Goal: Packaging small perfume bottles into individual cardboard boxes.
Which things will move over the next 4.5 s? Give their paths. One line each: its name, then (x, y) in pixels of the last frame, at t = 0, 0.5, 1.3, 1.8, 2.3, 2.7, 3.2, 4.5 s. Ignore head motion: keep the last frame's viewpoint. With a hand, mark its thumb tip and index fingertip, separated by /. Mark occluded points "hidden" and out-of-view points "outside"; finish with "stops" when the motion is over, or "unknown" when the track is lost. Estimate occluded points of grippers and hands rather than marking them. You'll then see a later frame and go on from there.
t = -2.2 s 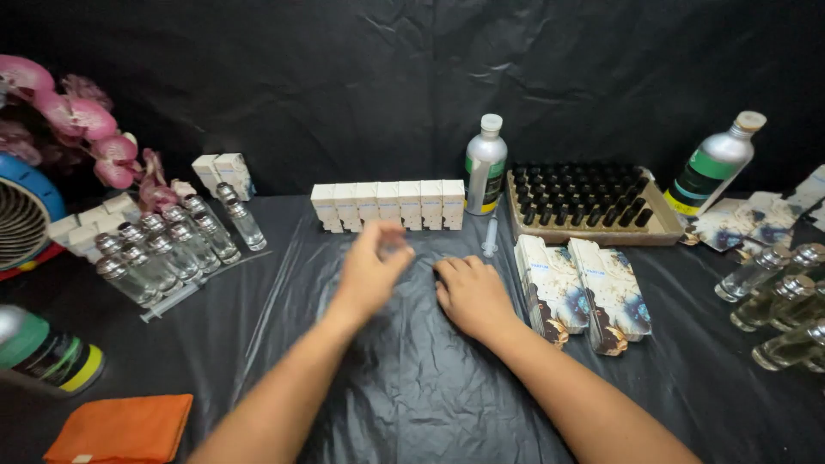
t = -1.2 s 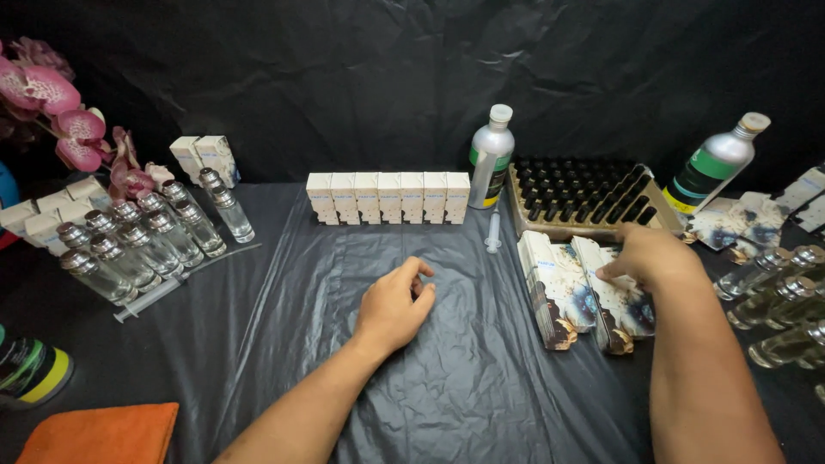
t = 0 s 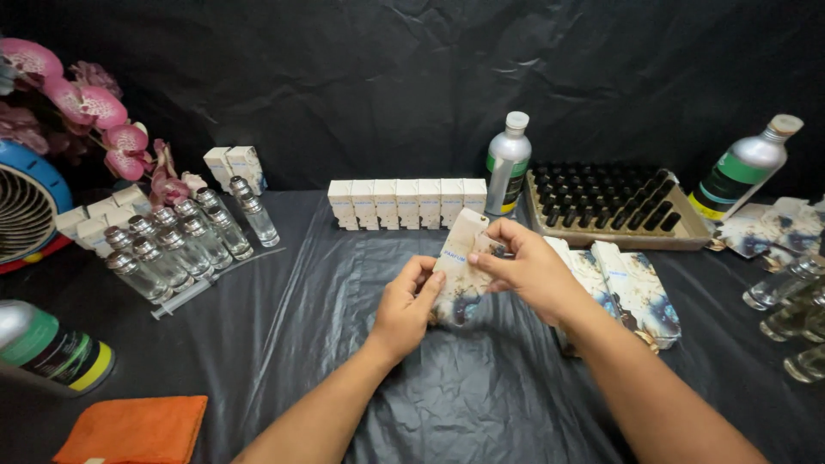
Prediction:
left hand: (439, 273)/(447, 271) (443, 276)/(443, 253) (466, 295)/(454, 264) (462, 287)/(459, 286) (469, 293)/(465, 291) stops
right hand: (470, 258)/(475, 248) (465, 259)/(471, 252) (451, 274)/(470, 215) (447, 285)/(453, 241) (453, 272)/(463, 228) (455, 255)/(464, 231) (451, 266)/(454, 252) (453, 290)/(453, 275)

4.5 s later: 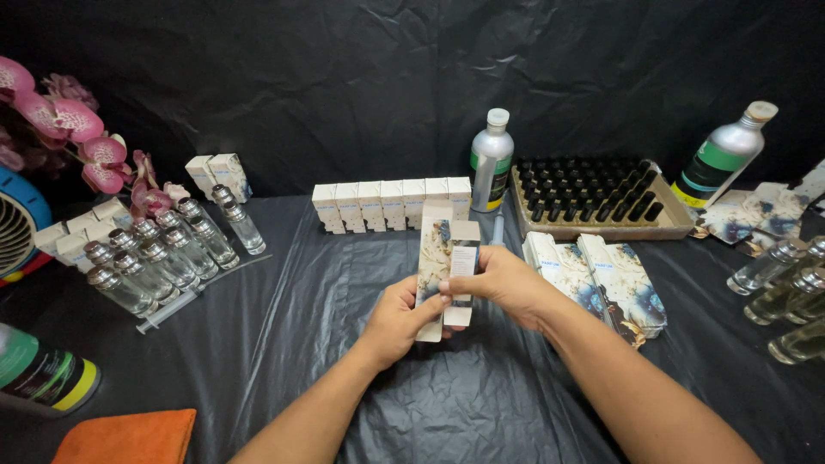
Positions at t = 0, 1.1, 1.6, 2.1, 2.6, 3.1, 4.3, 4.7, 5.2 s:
patterned cardboard perfume box: (446, 268) (444, 263) (450, 259) (438, 257) (432, 283) (442, 277) (452, 314) stops
left hand: (453, 294)/(451, 293) (448, 289)/(447, 285) (451, 301)/(445, 284) (397, 260)/(398, 251) (398, 261)/(404, 261) (430, 289)/(409, 233) (448, 310)/(445, 269) stops
right hand: (439, 290)/(438, 274) (437, 271)/(437, 257) (454, 240)/(459, 233) (446, 252)/(455, 202) (434, 315)/(411, 263) (441, 299)/(440, 243) (448, 254)/(445, 240) (452, 249)/(446, 234) (447, 255)/(445, 241)

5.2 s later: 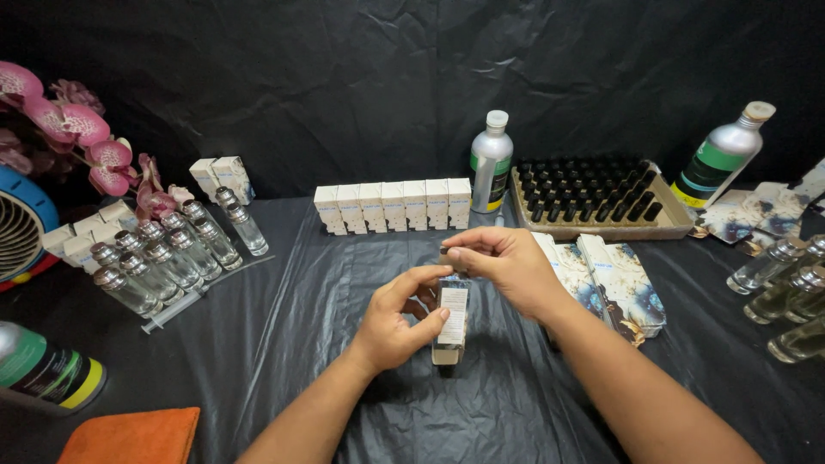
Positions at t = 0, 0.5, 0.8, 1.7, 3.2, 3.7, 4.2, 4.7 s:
patterned cardboard perfume box: (451, 316) (453, 316) (455, 318) (446, 312) (437, 264) (450, 275) (446, 287) (461, 303)
left hand: (447, 311)/(446, 269) (448, 312)/(447, 270) (449, 313)/(450, 272) (441, 303)/(440, 265) (402, 265)/(390, 256) (457, 314)/(424, 240) (454, 318)/(436, 253) (469, 332)/(460, 268)
right hand: (447, 256)/(444, 242) (447, 253)/(445, 243) (446, 255)/(448, 244) (452, 253)/(441, 240) (451, 285)/(448, 207) (444, 267)/(475, 210) (445, 263)/(452, 239) (450, 249)/(453, 235)

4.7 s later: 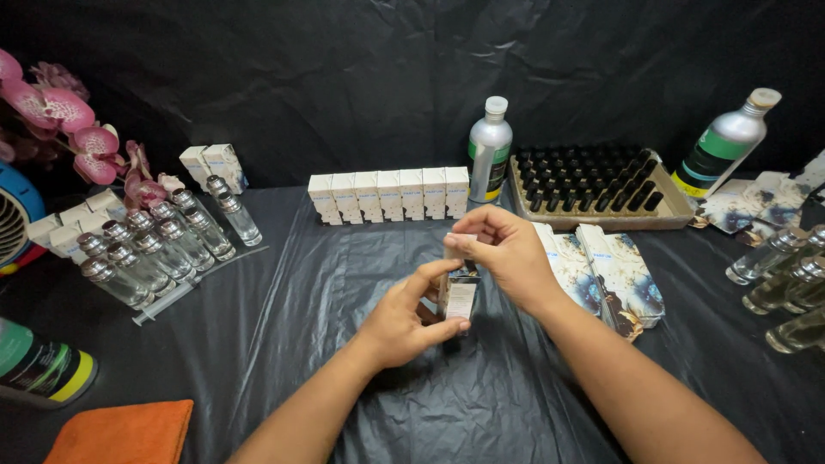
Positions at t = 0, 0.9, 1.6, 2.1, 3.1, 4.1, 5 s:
patterned cardboard perfume box: (459, 295) (456, 295) (452, 293) (451, 292) (456, 296) (448, 291) (439, 288)
left hand: (467, 324)/(458, 259) (461, 323)/(452, 260) (458, 320)/(449, 256) (458, 318)/(447, 254) (460, 322)/(452, 258) (454, 314)/(443, 251) (449, 313)/(433, 242)
right hand: (448, 239)/(450, 225) (445, 243)/(444, 228) (455, 237)/(446, 227) (455, 236)/(447, 227) (445, 244)/(444, 234) (454, 235)/(444, 225) (432, 268)/(431, 217)

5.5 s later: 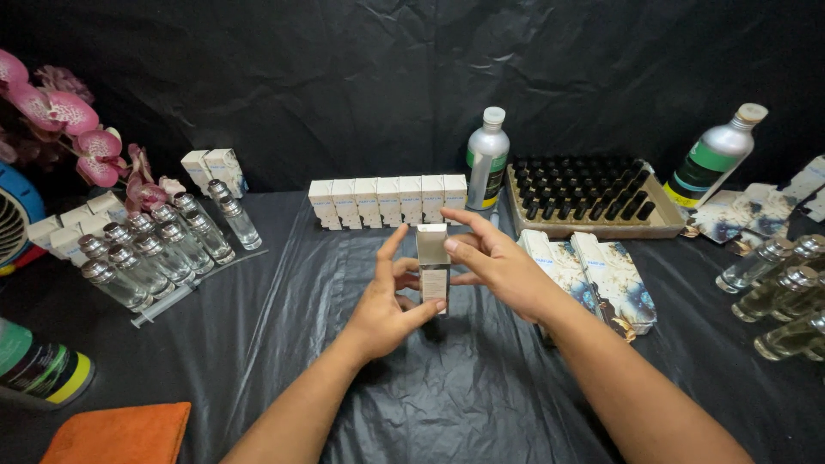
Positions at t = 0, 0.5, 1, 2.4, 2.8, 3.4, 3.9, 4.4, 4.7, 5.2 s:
small perfume bottle with black cap: hidden hidden (648, 173) (425, 245) (421, 254) hidden hidden hidden hidden hidden
left hand: (440, 304)/(402, 227) (431, 302)/(411, 249) (437, 299)/(421, 248) (430, 308)/(414, 253) (430, 304)/(415, 256) (428, 298)/(397, 231) (430, 299)/(412, 241) (433, 304)/(421, 254) (430, 302)/(403, 252) (428, 299)/(402, 247)
right hand: (447, 244)/(441, 210) (528, 190)/(538, 158) (646, 170)/(650, 166) (435, 221)/(432, 203) (424, 244)/(419, 228) (428, 254)/(417, 242) (426, 257)/(438, 226) (439, 234)/(426, 228) (433, 241)/(425, 237) (426, 257)/(420, 250)

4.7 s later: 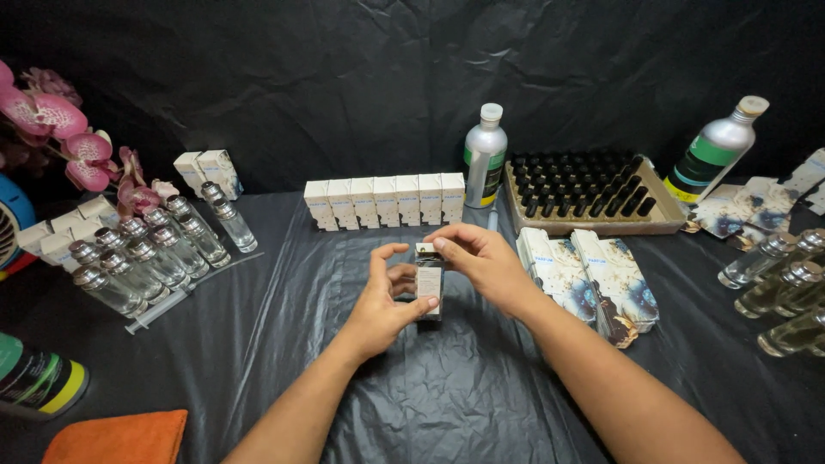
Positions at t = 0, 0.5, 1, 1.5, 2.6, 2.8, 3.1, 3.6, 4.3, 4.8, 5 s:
patterned cardboard perfume box: (428, 284) (424, 284) (406, 266) (405, 260) (415, 278) (409, 273) (324, 223) (285, 214) (293, 207) stops
left hand: (431, 302)/(403, 252) (429, 298)/(402, 246) (415, 282)/(383, 229) (416, 275)/(389, 227) (416, 295)/(408, 249) (410, 289)/(403, 243) (334, 237)/(306, 193) (288, 227)/(273, 192) (292, 220)/(285, 184) (295, 220)/(287, 184) (298, 224)/(273, 179)
right hand: (433, 241)/(425, 236) (427, 257)/(420, 249) (408, 293)/(420, 227) (406, 290)/(419, 253) (444, 276)/(434, 237) (443, 275)/(437, 264) (439, 282)/(437, 273) stops

